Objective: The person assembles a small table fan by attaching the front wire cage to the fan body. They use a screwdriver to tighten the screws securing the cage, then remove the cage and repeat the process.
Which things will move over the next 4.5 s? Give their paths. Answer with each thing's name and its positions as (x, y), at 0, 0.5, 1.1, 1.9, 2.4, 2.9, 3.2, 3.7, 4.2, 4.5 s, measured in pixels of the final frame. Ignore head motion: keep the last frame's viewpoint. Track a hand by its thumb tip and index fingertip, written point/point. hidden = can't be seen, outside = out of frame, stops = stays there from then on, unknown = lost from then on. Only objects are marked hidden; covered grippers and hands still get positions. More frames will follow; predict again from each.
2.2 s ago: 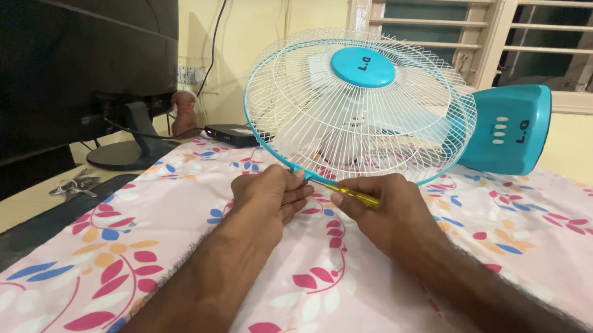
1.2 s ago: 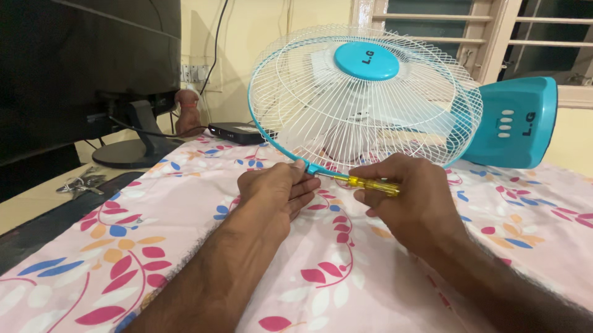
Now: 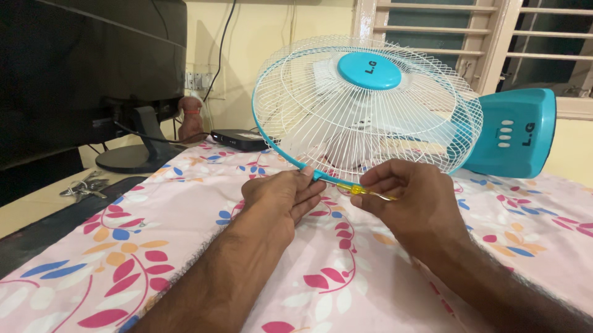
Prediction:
yellow screwdriver: (358, 190) (366, 191) (349, 191) (354, 194) (366, 192) (358, 197) (349, 197) (351, 202) (357, 196) (354, 201)
right hand: (352, 198)/(368, 187) (352, 191)/(364, 190) (351, 182)/(363, 209) (354, 186)/(360, 215) (349, 196)/(363, 199) (362, 184)/(362, 211) (350, 198)/(360, 221) (357, 203)/(362, 220) (361, 189)/(366, 203) (357, 195)/(368, 221)

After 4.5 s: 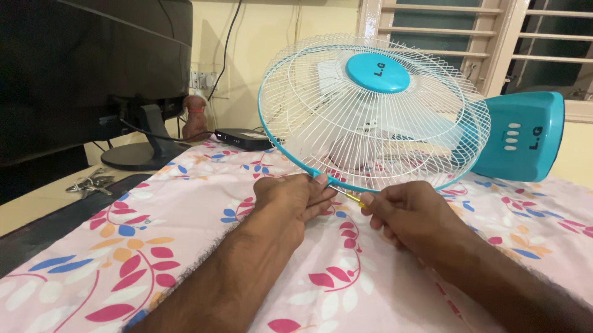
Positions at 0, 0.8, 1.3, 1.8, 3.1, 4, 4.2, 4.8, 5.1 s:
right hand: (362, 196)/(372, 222) (362, 189)/(373, 208) (357, 200)/(368, 209) (351, 204)/(365, 206) (368, 194)/(372, 216) (371, 203)/(371, 206) (364, 211)/(366, 194) (366, 195)/(373, 218) (366, 217)/(372, 205)

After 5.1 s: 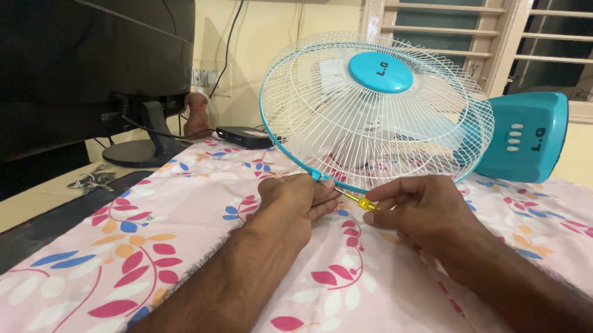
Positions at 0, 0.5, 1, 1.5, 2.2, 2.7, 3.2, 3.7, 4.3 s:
yellow screwdriver: (365, 203) (365, 200) (367, 200) (367, 204) (363, 207) (366, 208) (366, 215) (372, 214) (467, 128)
white front wire cage with teal logo cap: (378, 111) (378, 111) (378, 111) (378, 111) (379, 114) (380, 115) (407, 122) (390, 113) (386, 120)
teal plastic clamp ring: (324, 178) (324, 179) (324, 179) (324, 179) (330, 191) (325, 191) (330, 187) (328, 178) (320, 193)
left hand: (324, 182)/(324, 184) (325, 184)/(325, 184) (322, 185)/(324, 185) (321, 184)/(322, 185) (328, 178)/(323, 186) (319, 171)/(321, 184) (314, 163)/(309, 191) (311, 141)/(316, 142) (281, 142)/(297, 152)
right hand: (369, 215)/(375, 203) (369, 201)/(364, 204) (371, 213)/(380, 203) (370, 220)/(374, 200) (362, 218)/(370, 200) (366, 216)/(372, 202) (369, 226)/(371, 214) (376, 224)/(376, 214) (449, 143)/(476, 108)

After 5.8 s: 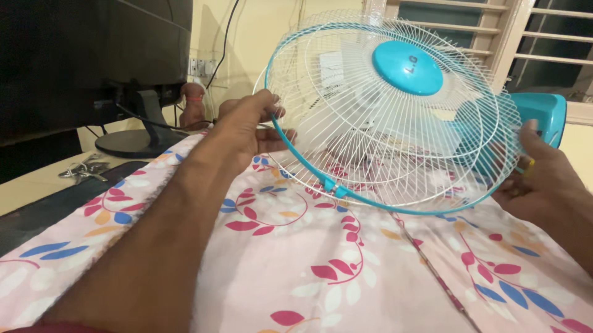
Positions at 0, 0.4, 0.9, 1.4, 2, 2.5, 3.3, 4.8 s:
yellow screwdriver: (526, 165) (531, 168) (542, 161) (575, 136) (559, 126) (556, 136) (535, 135) (582, 159)
white front wire cage with teal logo cap: (396, 108) (390, 124) (397, 127) (395, 124) (386, 128) (384, 132) (327, 82) hidden
teal plastic clamp ring: (335, 189) (343, 235) (354, 246) (347, 243) (344, 249) (342, 250) (330, 261) (338, 141)
left hand: (272, 101)/(276, 107) (242, 78)/(254, 101) (246, 87)/(253, 103) (243, 83)/(229, 89) (253, 96)/(251, 97) (239, 92)/(253, 102) (181, 41)/(203, 76) unknown
right hand: (530, 121)/(508, 143) (515, 143)/(497, 144) (547, 126)/(505, 132) (533, 121)/(504, 130) (499, 161)/(521, 114) (519, 121)/(505, 130) (510, 125)/(493, 143) (551, 164)/(529, 169)

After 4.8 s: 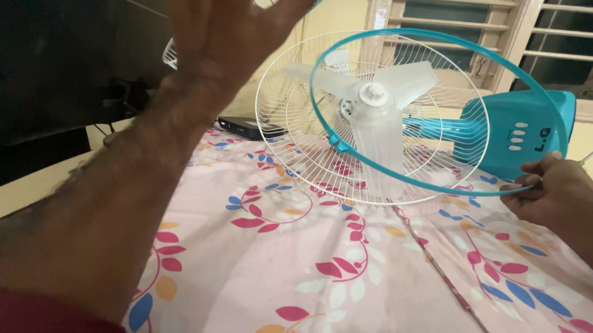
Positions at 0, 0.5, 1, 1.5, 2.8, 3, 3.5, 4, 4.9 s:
yellow screwdriver: (585, 160) hidden hidden hidden hidden hidden (589, 179) (536, 170) (557, 156)
white front wire cage with teal logo cap: hidden (262, 32) (262, 19) (262, 11) (223, 89) (224, 89) (226, 94) (226, 93) (244, 119)
teal plastic clamp ring: (338, 143) (341, 150) (372, 96) (381, 90) (368, 96) (369, 96) (360, 101) (329, 107) (350, 102)
teal table fan body with blades and rear cage: (431, 127) (431, 127) (431, 127) (431, 127) (431, 127) (431, 127) (431, 127) (431, 127) (452, 134)
right hand: (553, 165)/(531, 171) (553, 180)/(538, 178) (554, 193)/(548, 183) (567, 197)/(549, 186) (553, 192)/(535, 184) (552, 192)/(533, 184) (552, 186)/(528, 183) (468, 168)/(470, 181) (504, 173)/(500, 166)

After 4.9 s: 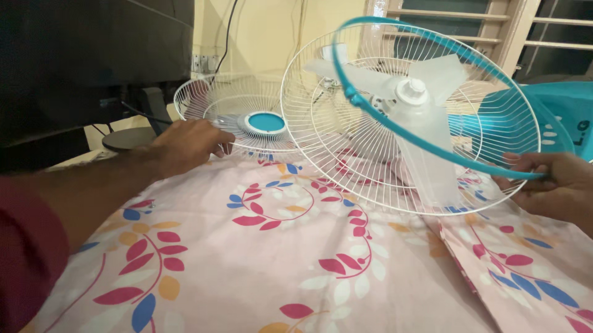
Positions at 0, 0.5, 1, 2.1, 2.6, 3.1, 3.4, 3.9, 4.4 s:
yellow screwdriver: (567, 147) (579, 139) (565, 114) (551, 94) (546, 93) (549, 91) (550, 91) (561, 92) (566, 93)
white front wire cage with teal logo cap: (248, 113) (253, 120) (222, 121) stops
teal plastic clamp ring: (354, 95) (346, 217) (369, 224) (385, 206) (386, 205) (393, 209) (395, 213) (399, 217) (400, 215)
left hand: (213, 151)/(226, 148) (238, 141)/(252, 121) (287, 91)/(273, 91) (285, 92)/(272, 108) (283, 92)/(272, 108) (287, 95)/(275, 115) (288, 97)/(276, 120) (290, 100)/(278, 123) (290, 100)/(279, 124)
right hand: (512, 165)/(508, 158) (529, 144)/(522, 163) (545, 120)/(539, 153) (523, 106)/(530, 107) (524, 101)/(532, 101) (525, 103)/(531, 105) (525, 103)/(533, 104) (527, 103)/(526, 109) (527, 106)/(526, 111)

